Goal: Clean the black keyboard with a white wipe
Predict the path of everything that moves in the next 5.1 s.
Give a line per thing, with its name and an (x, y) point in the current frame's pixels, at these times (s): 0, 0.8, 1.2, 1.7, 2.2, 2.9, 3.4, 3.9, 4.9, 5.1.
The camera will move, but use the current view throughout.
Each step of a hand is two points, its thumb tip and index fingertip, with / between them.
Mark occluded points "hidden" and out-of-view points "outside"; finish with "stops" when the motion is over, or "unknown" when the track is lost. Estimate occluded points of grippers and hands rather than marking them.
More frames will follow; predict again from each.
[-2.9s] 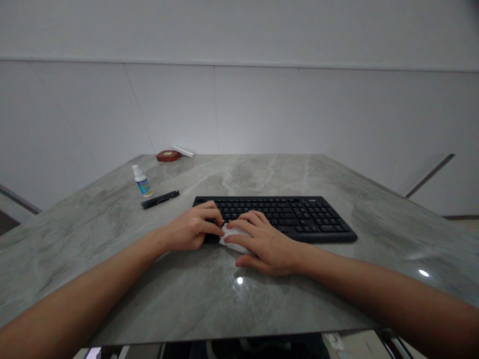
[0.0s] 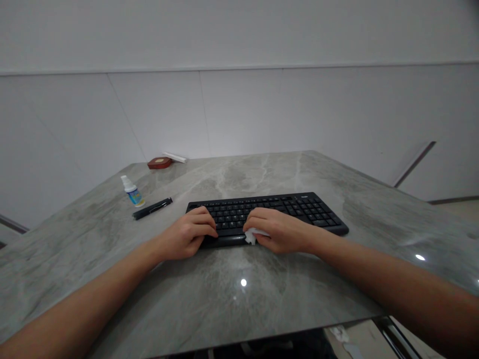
crumpled white wipe: (253, 235) (241, 243) (230, 247) (230, 253) (246, 244) (252, 235) (258, 222) (254, 221) (257, 216) (250, 227)
left hand: (206, 231)/(221, 241) (233, 241)/(232, 241) (218, 239)/(221, 240) (227, 238)/(226, 237) (223, 235)/(224, 235) (221, 235)/(223, 234) stops
right hand: (256, 234)/(245, 235) (237, 246)/(234, 246) (235, 245)/(232, 237) (234, 264)/(225, 245) (247, 252)/(250, 244) (258, 233)/(250, 234) (260, 224)/(253, 223) (254, 224)/(250, 224) (257, 219)/(256, 219) (254, 225)/(253, 227)

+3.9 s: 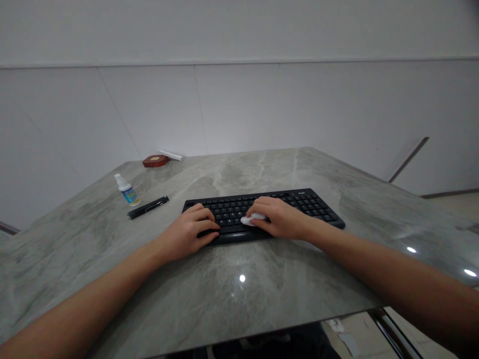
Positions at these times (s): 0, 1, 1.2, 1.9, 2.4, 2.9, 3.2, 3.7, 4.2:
crumpled white wipe: (251, 218) (255, 213) (247, 224) (255, 213) (256, 221) (254, 223) (253, 222) (257, 217) (263, 219)
left hand: (217, 233)/(221, 232) (217, 232)/(220, 232) (217, 233)/(221, 232) (216, 233)/(221, 231) (216, 233)/(221, 232) (217, 232)/(221, 232) (216, 233)/(221, 232) (216, 233)/(221, 232) (217, 250)/(234, 232)
right hand: (251, 221)/(247, 221) (254, 216)/(253, 216) (252, 222)/(251, 223) (258, 215)/(259, 218) (265, 222)/(260, 224) (262, 225)/(258, 229) (260, 224)/(257, 227) (263, 218)/(258, 219) (271, 223)/(257, 219)

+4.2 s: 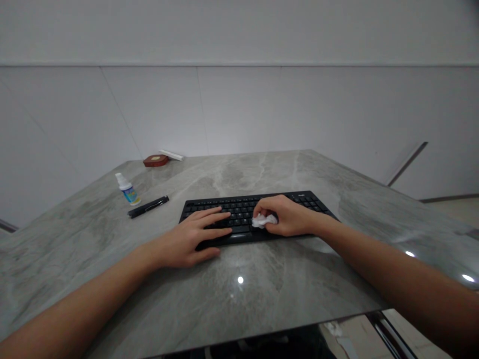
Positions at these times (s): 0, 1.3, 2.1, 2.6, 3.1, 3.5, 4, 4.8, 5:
crumpled white wipe: (263, 220) (262, 221) (262, 224) (272, 219) (270, 217) (278, 216) (275, 219) (244, 239) (255, 238)
right hand: (271, 224)/(257, 221) (268, 224)/(261, 224) (266, 226)/(260, 228) (276, 222)/(271, 224) (273, 222)/(271, 223) (282, 221)/(282, 224) (277, 222)/(275, 225) (247, 241)/(240, 241) (259, 239)/(251, 242)

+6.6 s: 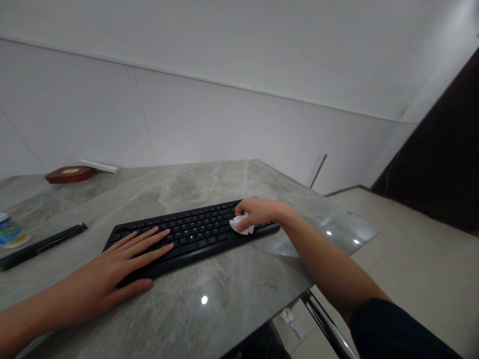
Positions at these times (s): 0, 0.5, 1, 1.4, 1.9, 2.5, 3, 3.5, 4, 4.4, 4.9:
crumpled white wipe: (241, 223) (238, 224) (235, 230) (238, 231) (243, 230) (256, 226) (253, 226) (261, 222) (260, 222) (264, 209) (264, 218)
right hand: (240, 233)/(243, 225) (235, 234)/(241, 226) (235, 236)/(241, 229) (239, 237)/(244, 229) (244, 237)/(249, 231) (253, 236)/(256, 228) (248, 233)/(252, 226) (258, 229)/(259, 224) (257, 226)/(258, 221) (262, 210)/(264, 208) (258, 222)/(258, 219)

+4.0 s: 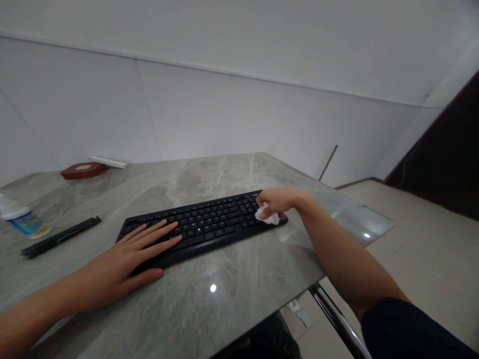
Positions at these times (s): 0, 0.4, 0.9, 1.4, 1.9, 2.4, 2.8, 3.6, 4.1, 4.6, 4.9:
crumpled white wipe: (266, 214) (270, 202) (271, 210) (231, 225) (196, 244) (193, 261) (191, 255) (181, 262) (159, 264) (150, 264) (137, 259)
left hand: (162, 270)/(181, 239) (161, 271)/(181, 239) (161, 271)/(181, 239) (162, 270)/(183, 239) (167, 272)/(183, 237) (186, 270)/(201, 250) (180, 261)/(187, 256) (178, 266)/(188, 252) (152, 270)/(162, 262) (148, 268)/(155, 263) (125, 266)/(129, 266)
right hand: (264, 218)/(265, 214) (269, 203)/(271, 201) (265, 215)/(265, 212) (224, 228)/(228, 226) (190, 246)/(190, 241) (188, 249)/(180, 226) (186, 264)/(183, 229) (187, 262)/(188, 233) (189, 263)/(185, 233) stops

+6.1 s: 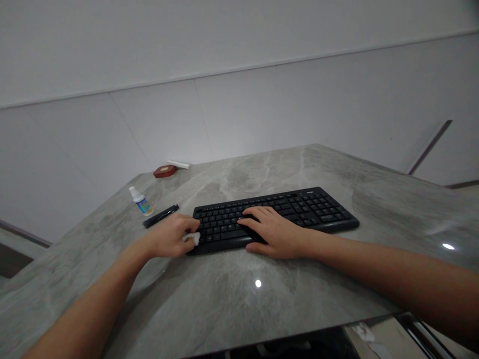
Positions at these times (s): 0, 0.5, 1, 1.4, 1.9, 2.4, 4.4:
crumpled white wipe: (192, 238) (194, 238) (200, 235) (197, 235) (206, 231) (227, 235) (242, 234)
left hand: (192, 239)/(186, 239) (194, 240)/(189, 240) (201, 236)/(196, 238) (199, 236)/(193, 239) (208, 232)/(203, 234) (229, 236)/(230, 230) unknown
right hand: (247, 248)/(238, 223) (248, 249)/(238, 223) (248, 248)/(238, 223) (248, 248)/(238, 223) (248, 248)/(238, 223) (249, 252)/(227, 230) (252, 243)/(240, 240)

